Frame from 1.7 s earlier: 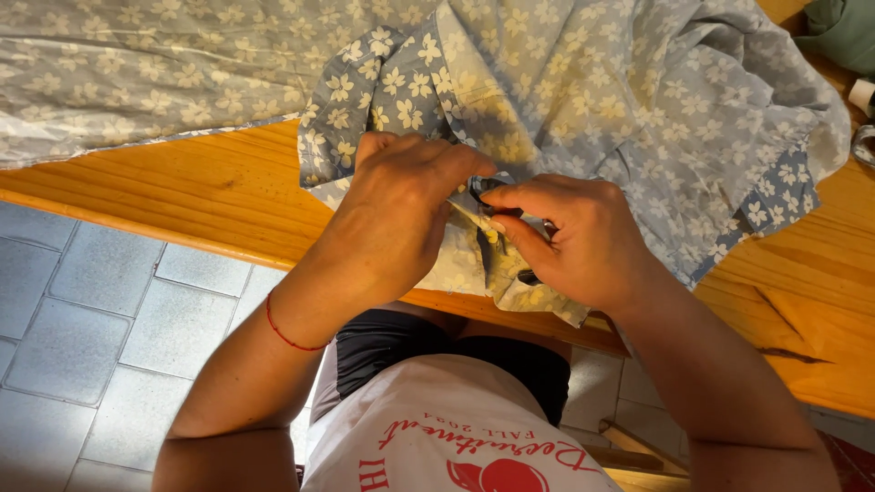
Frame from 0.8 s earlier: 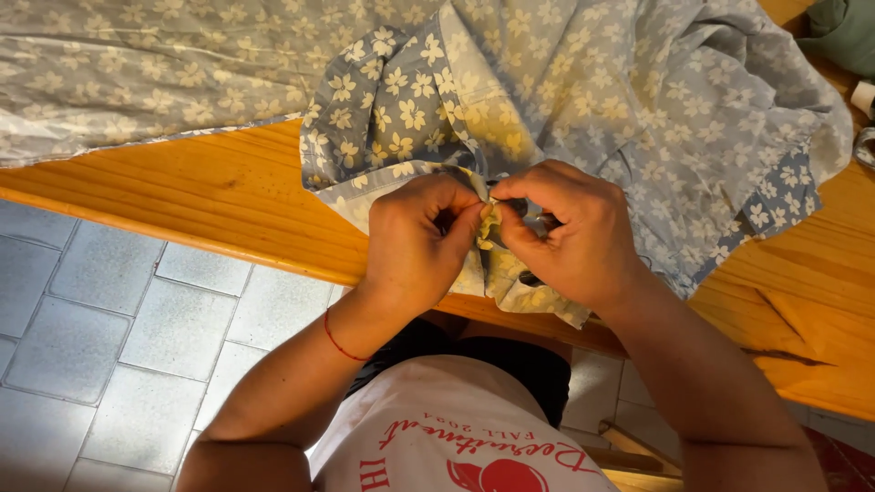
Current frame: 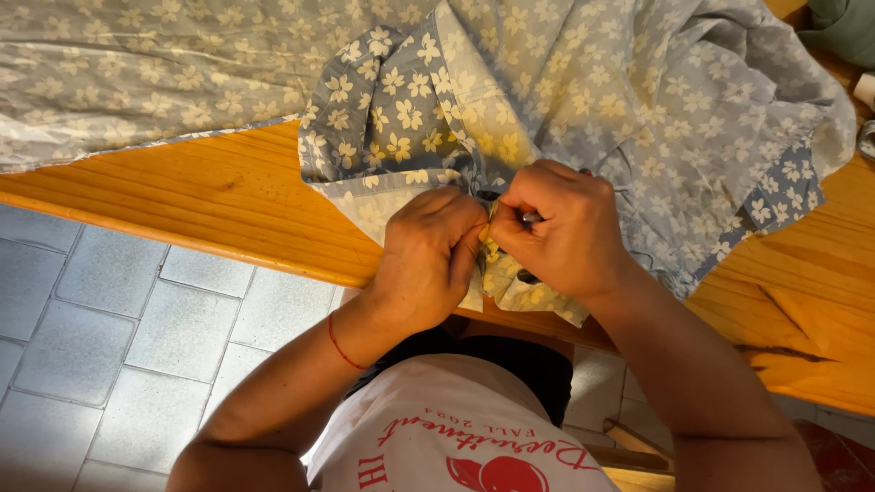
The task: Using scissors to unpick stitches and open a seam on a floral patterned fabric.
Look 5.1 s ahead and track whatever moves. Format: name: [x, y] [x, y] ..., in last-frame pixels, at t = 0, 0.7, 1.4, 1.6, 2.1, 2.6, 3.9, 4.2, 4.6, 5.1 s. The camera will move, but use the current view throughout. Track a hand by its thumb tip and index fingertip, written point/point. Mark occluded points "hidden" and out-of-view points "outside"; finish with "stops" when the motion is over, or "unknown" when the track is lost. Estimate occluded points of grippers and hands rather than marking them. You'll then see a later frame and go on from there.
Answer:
smaller floral garment piece: [424, 150] [439, 148] [425, 148] [424, 150] [429, 152] stops
left hand: [483, 218]/[476, 237] [440, 193]/[469, 173] [493, 221]/[462, 212] [481, 212]/[476, 220] [484, 218]/[470, 245] [472, 237]/[473, 254] [478, 210]/[485, 211] [488, 217]/[486, 213] [492, 225]/[484, 218] [485, 219]/[487, 221]
right hand: [507, 196]/[516, 211] [533, 193]/[526, 198] [508, 206]/[497, 205] [500, 210]/[495, 212] [513, 208]/[507, 232] [538, 158]/[531, 159] [523, 192]/[515, 205] [503, 220]/[510, 212] [503, 234]/[498, 219] [501, 234]/[502, 226]

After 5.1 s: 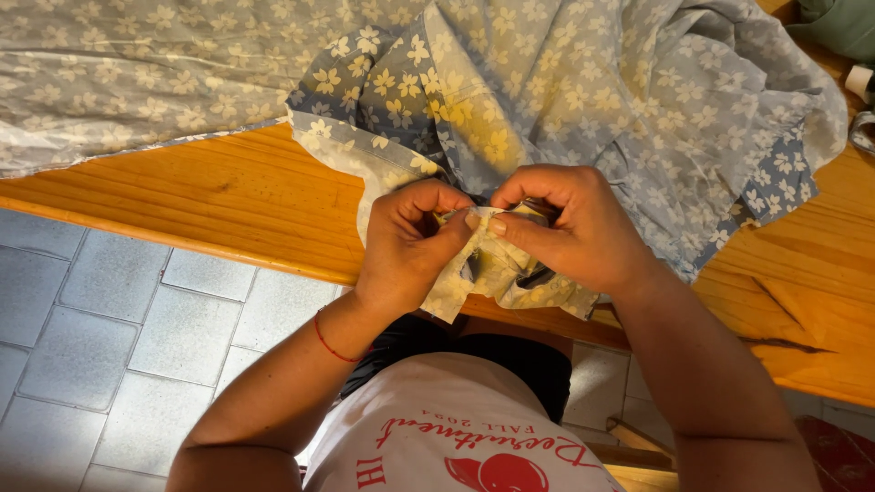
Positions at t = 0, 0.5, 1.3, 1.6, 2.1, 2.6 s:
left hand: [475, 213]/[477, 215] [471, 197]/[474, 218] [473, 207]/[468, 228] [473, 195]/[453, 226] [470, 201]/[481, 192] [475, 213]/[486, 212]
right hand: [490, 227]/[491, 220] [486, 210]/[490, 224] [502, 190]/[502, 203] [473, 261]/[505, 192] [508, 186]/[501, 201] [513, 205]/[520, 227]

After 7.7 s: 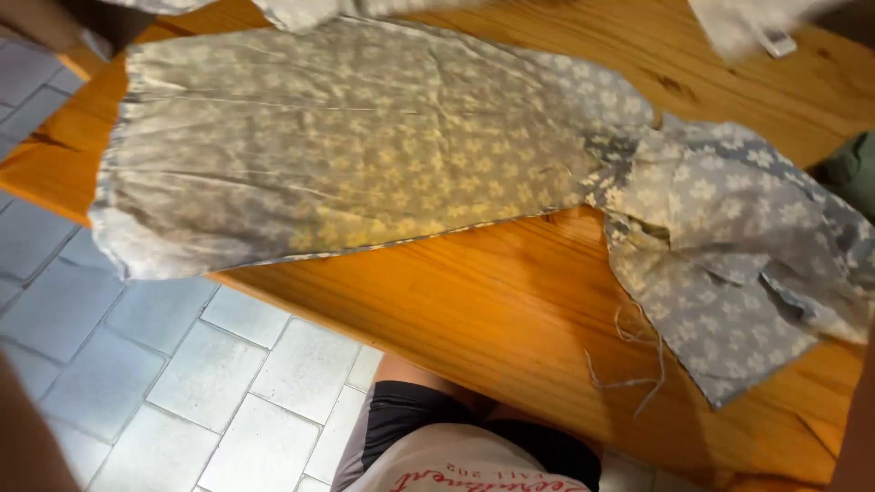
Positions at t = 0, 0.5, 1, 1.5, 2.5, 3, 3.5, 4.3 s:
red and black scissors: hidden [822, 178] [822, 178] outside [790, 219] stops
large floral fabric panel: [342, 11] [365, 103] [419, 148] [419, 148] [447, 148] [387, 139] [393, 138] [442, 139]
large floral fabric panel: [349, 148] [349, 148] [349, 148] [349, 148] [349, 148] [349, 148] [560, 190] hidden
smaller floral garment piece: [731, 239] [731, 239] [770, 293] [817, 231] [842, 182] [831, 170] stops

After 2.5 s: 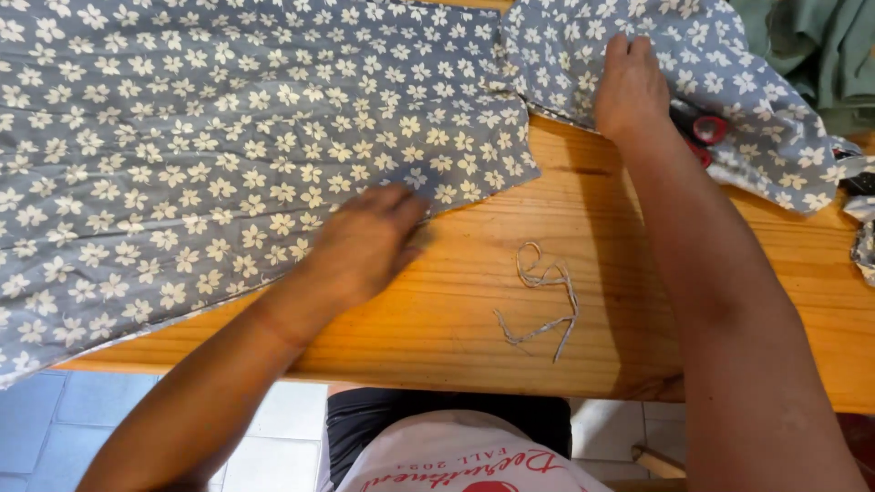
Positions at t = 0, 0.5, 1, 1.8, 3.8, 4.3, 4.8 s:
large floral fabric panel: [232, 157] [222, 159] [212, 159] [265, 146] outside [229, 189] [280, 212]
large floral fabric panel: [209, 177] [209, 177] [446, 166] hidden outside [245, 328] [261, 231]
left hand: [420, 248]/[424, 206] [398, 117]/[401, 118] [358, 78]/[362, 84] [498, 157]/[506, 156] outside unknown
right hand: [616, 99]/[615, 46] [538, 140]/[528, 144] [511, 146]/[507, 142] [522, 143]/[520, 125] unknown

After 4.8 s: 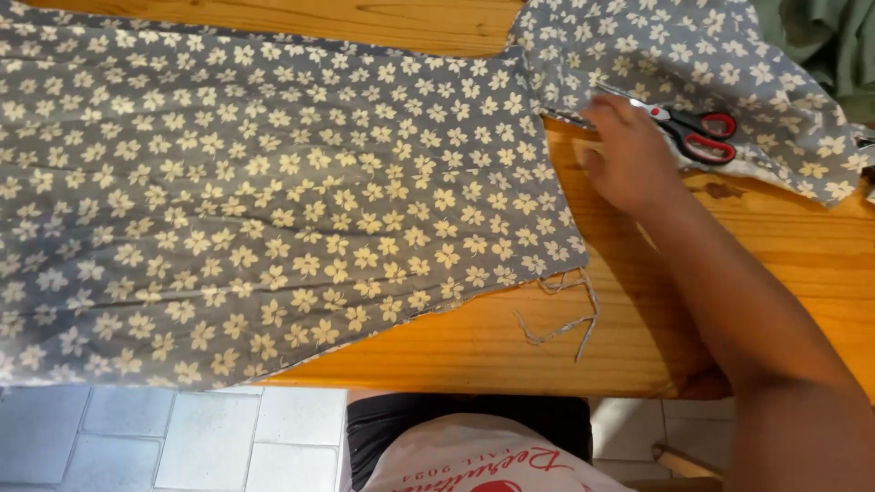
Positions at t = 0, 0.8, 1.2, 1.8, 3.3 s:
large floral fabric panel: [287, 205] [305, 191] [299, 223] [288, 243] [294, 202]
large floral fabric panel: [270, 224] [303, 20] [281, 63] hidden [342, 318]
right hand: [584, 155]/[579, 117] [511, 70]/[530, 62] [480, 99]/[480, 71] [485, 116]/[490, 68] [526, 288]/[504, 248]

